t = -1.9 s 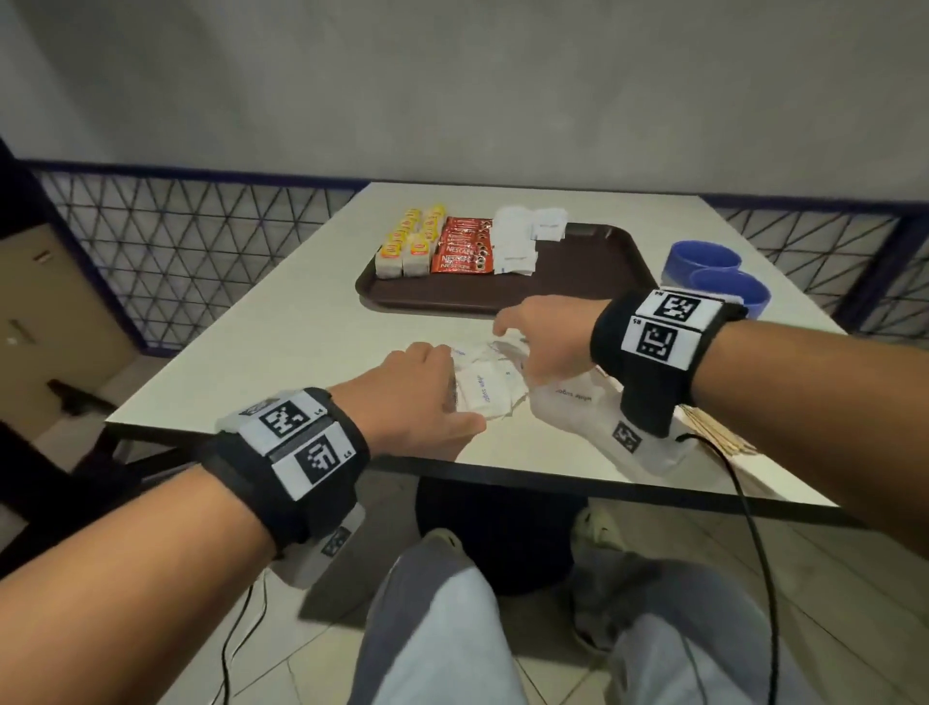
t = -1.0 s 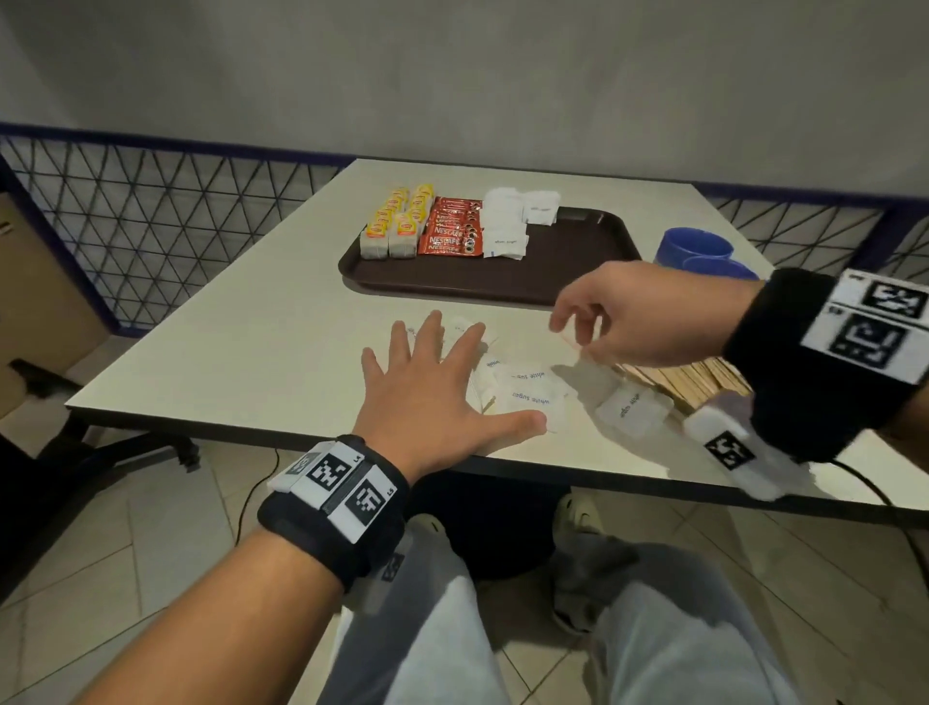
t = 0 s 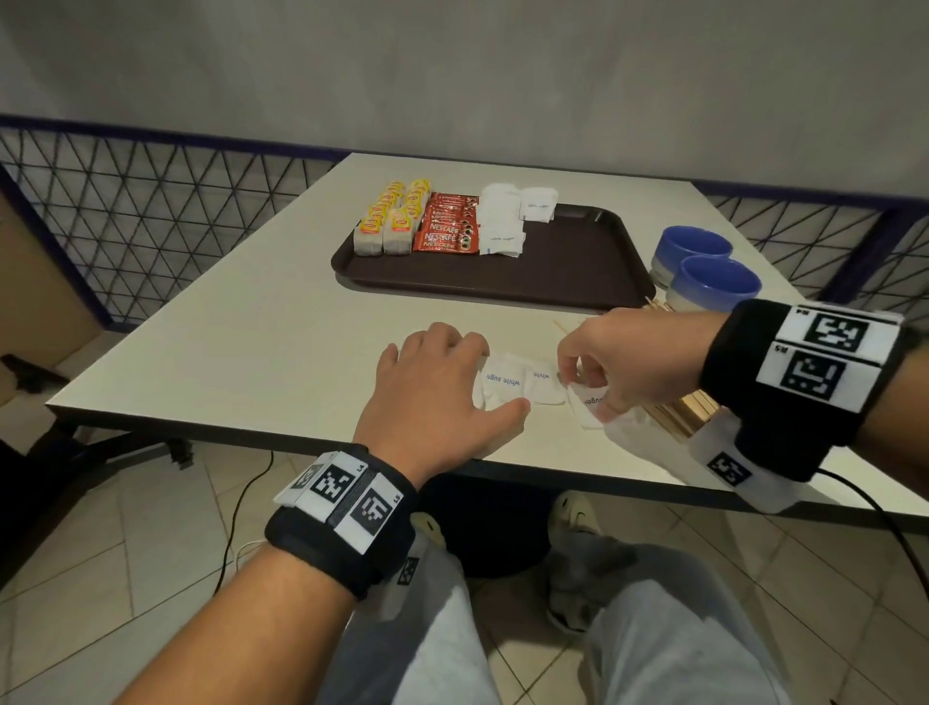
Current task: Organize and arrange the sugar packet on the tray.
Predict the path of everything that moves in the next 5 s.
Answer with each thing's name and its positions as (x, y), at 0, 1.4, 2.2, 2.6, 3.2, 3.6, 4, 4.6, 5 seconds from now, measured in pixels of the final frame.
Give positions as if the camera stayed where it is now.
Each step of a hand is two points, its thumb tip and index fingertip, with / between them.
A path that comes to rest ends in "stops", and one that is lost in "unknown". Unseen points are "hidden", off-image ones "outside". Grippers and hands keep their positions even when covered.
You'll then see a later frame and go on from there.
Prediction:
bunch of white sugar packets: (508, 381) (486, 374) (479, 367) (475, 369) (490, 386) (468, 365) (495, 356) (515, 354) (533, 355)
white sugar packet: hidden hidden hidden hidden hidden hidden (437, 378) (453, 391) (470, 378)
left hand: (524, 398)/(486, 362) (545, 413)/(450, 323) (511, 392)/(439, 291) (492, 389)/(433, 276) (518, 401)/(437, 269) (512, 412)/(420, 274) (456, 407)/(413, 386) (467, 375)/(452, 352) (469, 408)/(440, 376)
right hand: (589, 415)/(567, 388) (510, 383)/(503, 379) (462, 363)/(463, 353) (458, 363)/(450, 365) (456, 403)/(421, 365) (451, 382)/(459, 361) (485, 361)/(482, 338) (505, 349)/(505, 331) (526, 344)/(520, 324)

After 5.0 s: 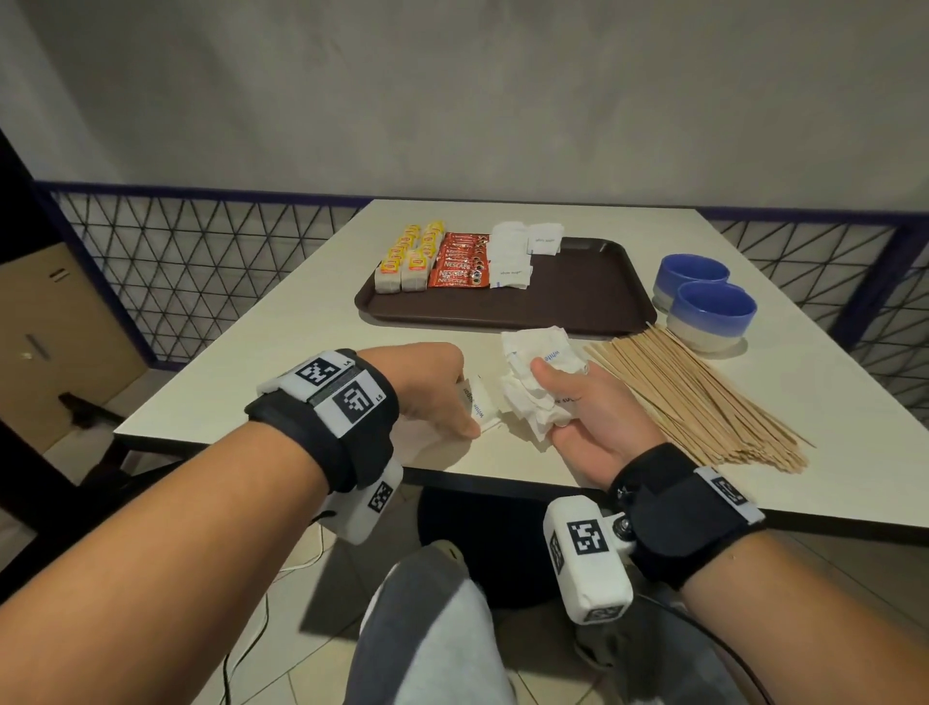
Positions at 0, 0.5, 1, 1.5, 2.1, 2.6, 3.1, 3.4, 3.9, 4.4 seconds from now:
bunch of white sugar packets: (539, 379) (536, 344) (466, 211) (460, 239) (465, 238) (456, 238) (445, 239) (445, 238) (455, 242) (464, 248)
white sugar packet: (480, 403) (498, 382) hidden hidden hidden hidden hidden hidden hidden hidden
white sugar packet: hidden hidden hidden hidden hidden (474, 225) (487, 212) (515, 146) (546, 226) (546, 246)
left hand: (480, 430)/(454, 401) (491, 374)/(535, 377) (459, 175)/(498, 199) (452, 212)/(476, 221) (462, 227)/(465, 222) (464, 232)/(466, 222) (460, 234)/(457, 229) (456, 236)/(454, 232) (461, 236)/(464, 228) (466, 240)/(474, 233)
right hand: (531, 370)/(526, 351) (519, 332)/(515, 327) (454, 200)/(462, 188) (449, 237)/(455, 233) (466, 227)/(477, 216) (472, 220)/(479, 219) (495, 210)/(481, 198) (526, 147)/(510, 137) (544, 223)/(557, 222) (546, 243)/(552, 235)

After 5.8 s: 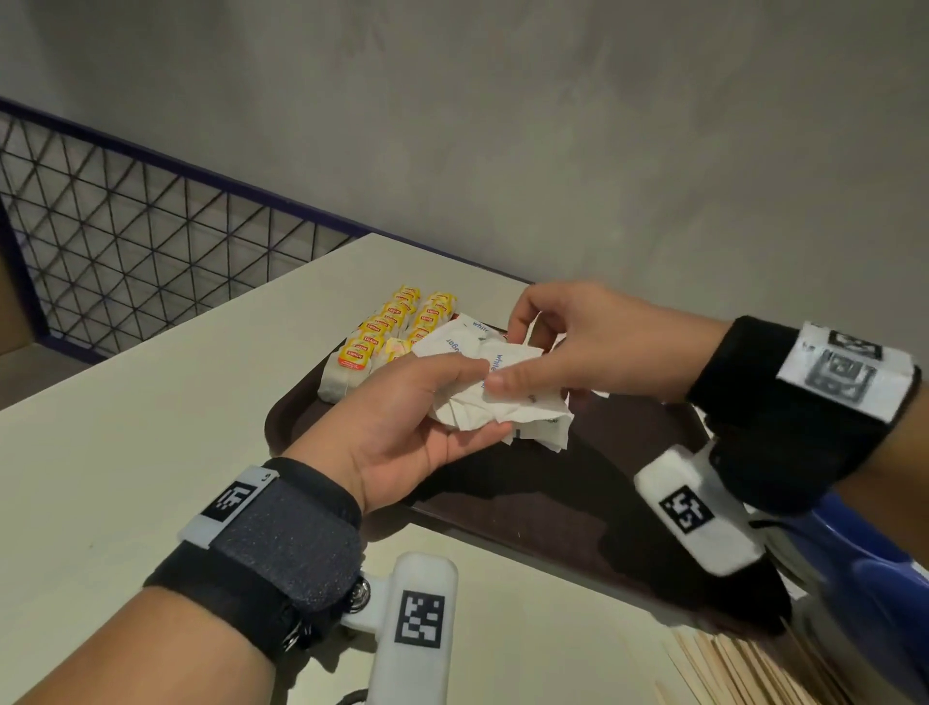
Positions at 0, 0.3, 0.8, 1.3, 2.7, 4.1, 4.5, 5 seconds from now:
bunch of white sugar packets: (479, 374) (465, 368) (470, 370) (460, 368) (460, 366) (474, 370) (470, 368) (459, 363)
white sugar packet: (511, 362) (516, 340) (530, 307) (609, 361) (585, 380) hidden hidden hidden
white sugar packet: hidden hidden hidden hidden (486, 369) (578, 323) (589, 371) (588, 372)
left hand: (490, 367)/(507, 349) (507, 375)/(509, 336) (506, 381)/(503, 340) (496, 378)/(488, 344) (466, 360)/(476, 343) (495, 371)/(486, 340) (488, 371)/(480, 345) (486, 371)/(477, 342)
right hand: (484, 385)/(510, 350) (498, 361)/(512, 335) (521, 315)/(518, 296) (621, 362)/(620, 366) (592, 360)/(587, 369) (566, 312)/(569, 314) (601, 400)/(617, 393) (594, 364)/(579, 362)

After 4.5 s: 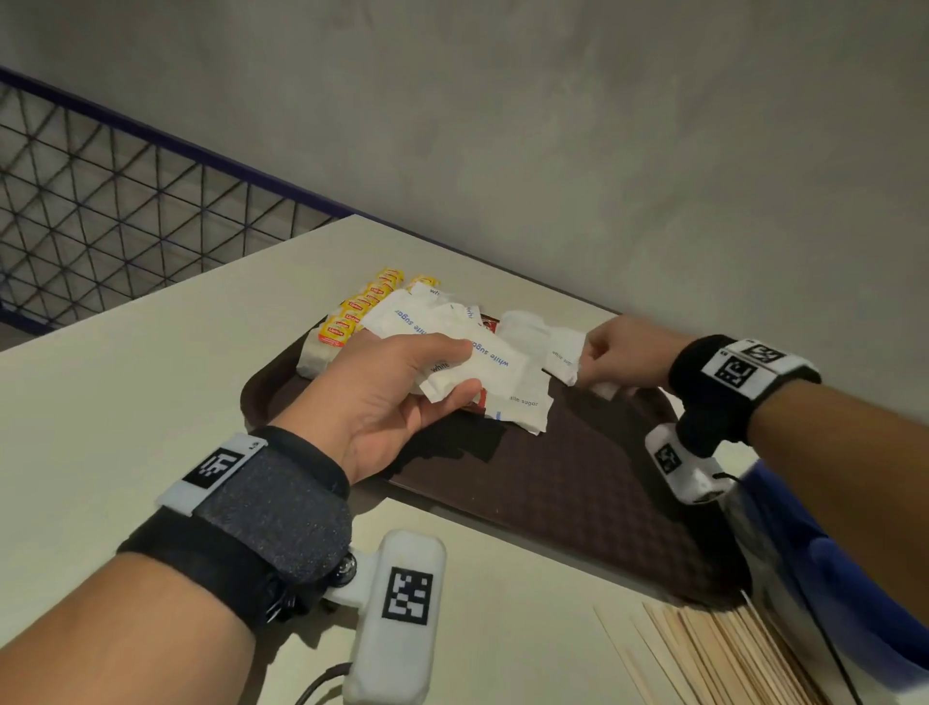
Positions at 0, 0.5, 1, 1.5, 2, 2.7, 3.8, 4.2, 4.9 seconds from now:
white sugar packet: (491, 363) (485, 365) (485, 364) (491, 365) (500, 364) (595, 349) (568, 356) (570, 356) hidden
left hand: (471, 349)/(464, 324) (470, 349)/(461, 321) (471, 349)/(459, 319) (472, 346)/(462, 320) (479, 347)/(478, 336) (472, 335)/(459, 325) (475, 342)/(466, 329) (442, 339)/(456, 318) (480, 341)/(470, 333)
right hand: (579, 386)/(595, 380) (574, 351)/(559, 348) (554, 386)/(583, 347) (554, 379)/(583, 327) (557, 353)/(533, 315) (593, 348)/(592, 336) (573, 385)/(592, 347) (569, 371)/(602, 342) (500, 393)/(490, 379)

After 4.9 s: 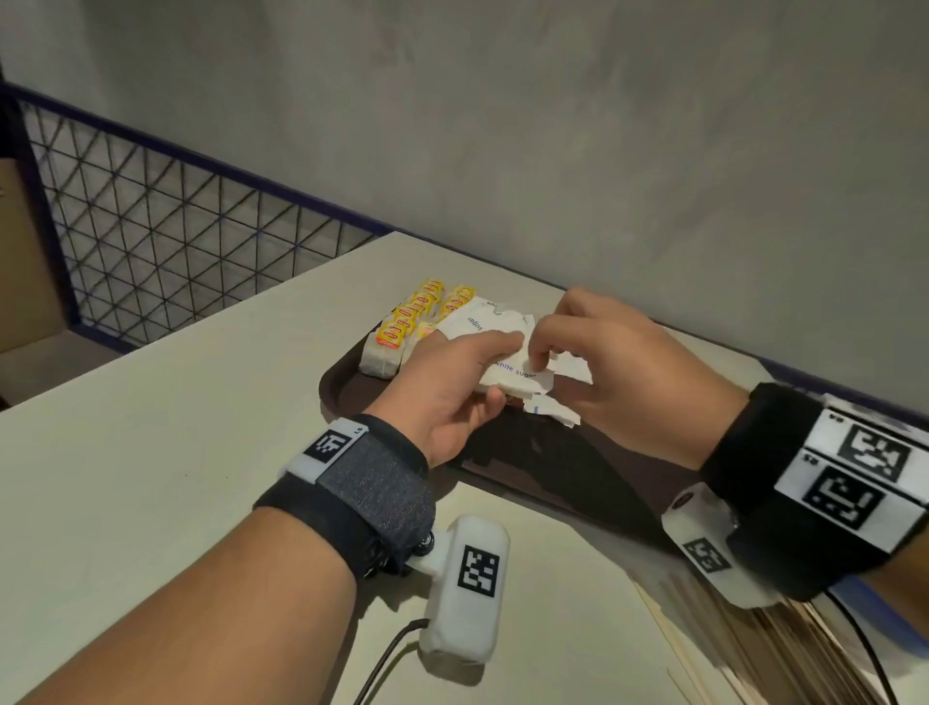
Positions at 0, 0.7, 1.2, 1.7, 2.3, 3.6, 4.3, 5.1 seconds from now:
white sugar packet: (520, 369) (634, 391) (601, 372) (594, 369) (604, 372) hidden hidden hidden
white sugar packet: hidden hidden hidden hidden hidden (624, 326) (609, 366) (603, 375)
left hand: (521, 340)/(511, 334) (506, 339)/(501, 337) (512, 341)/(503, 339) (511, 339)/(503, 334) (507, 354)/(515, 339) (517, 347)/(515, 338) stops
right hand: (540, 384)/(532, 372) (632, 386)/(610, 364) (595, 367)/(583, 338) (591, 382)/(601, 383) (602, 335)/(609, 344) (642, 335)/(635, 311) (632, 379)/(630, 372) (600, 399)/(615, 391)

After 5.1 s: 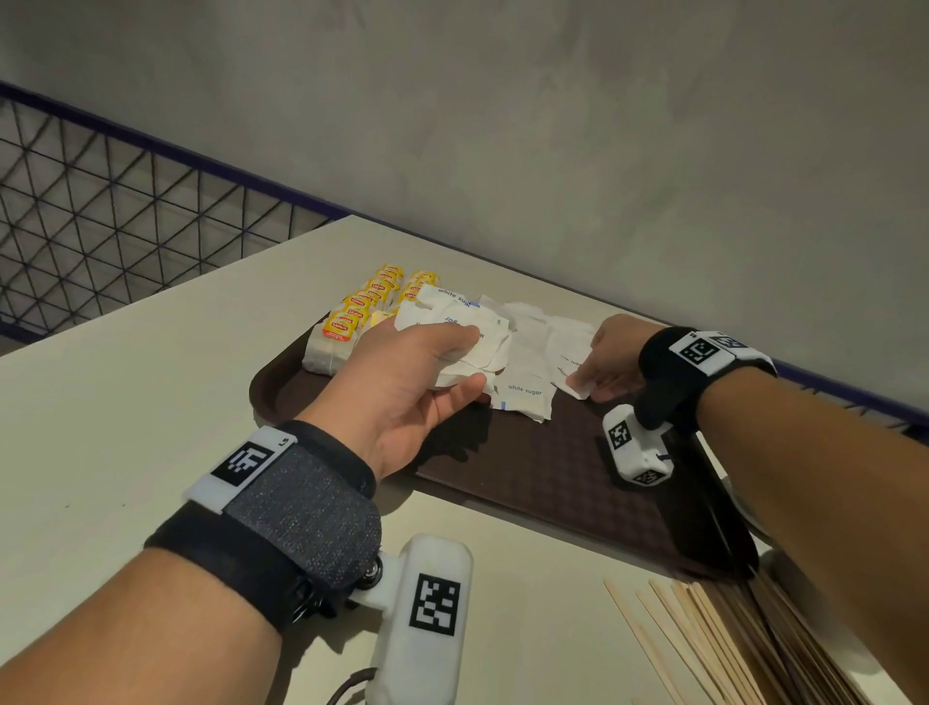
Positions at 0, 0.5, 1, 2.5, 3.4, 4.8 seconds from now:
bunch of white sugar packets: (457, 330) (458, 332) (460, 334) (459, 343) (452, 343) (500, 359)
white sugar packet: hidden hidden hidden (553, 340) (586, 328) (581, 353)
left hand: (480, 334)/(470, 320) (481, 334)/(469, 321) (481, 337)/(470, 320) (484, 352)/(472, 316) (474, 350)/(462, 322) (514, 368)/(516, 338)
right hand: (571, 391)/(586, 381) (568, 374)/(594, 366) (566, 389)/(588, 343) (571, 335)/(566, 332) (607, 310)/(578, 311) (603, 354)/(595, 344)

